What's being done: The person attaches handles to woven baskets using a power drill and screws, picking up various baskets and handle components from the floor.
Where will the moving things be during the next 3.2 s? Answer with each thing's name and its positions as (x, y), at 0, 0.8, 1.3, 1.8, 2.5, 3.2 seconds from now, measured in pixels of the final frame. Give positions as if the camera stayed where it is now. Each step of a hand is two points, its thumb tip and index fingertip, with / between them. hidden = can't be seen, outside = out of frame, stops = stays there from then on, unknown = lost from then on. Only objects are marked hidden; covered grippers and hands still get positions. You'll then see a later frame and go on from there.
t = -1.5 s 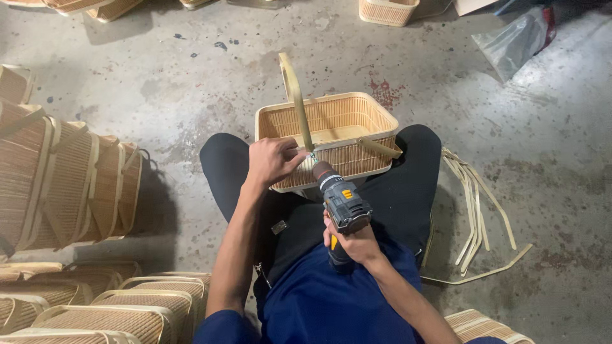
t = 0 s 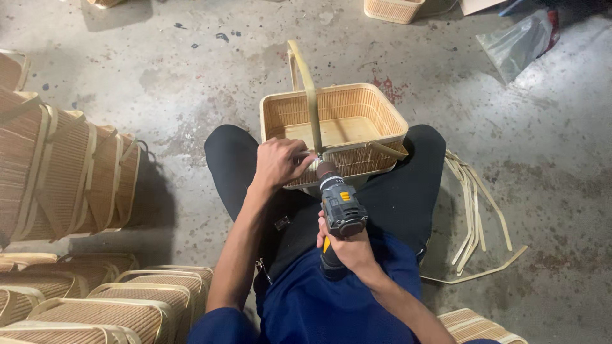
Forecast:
woven bamboo basket with handles: (333, 134) (336, 129) (332, 133) (339, 132) (349, 126) (351, 132)
grey and yellow cordless drill: (340, 208) (337, 216) (397, 237) (398, 257) stops
left hand: (315, 158)/(301, 156) (317, 162)/(304, 158) (317, 159)/(296, 154) (309, 194)/(304, 185) (252, 185)/(233, 160) (254, 91)/(232, 41)
right hand: (320, 225)/(320, 215) (337, 250)/(335, 236) (398, 264)/(416, 236) (381, 211)/(400, 173) (392, 194)/(402, 187) (394, 198)/(398, 191)

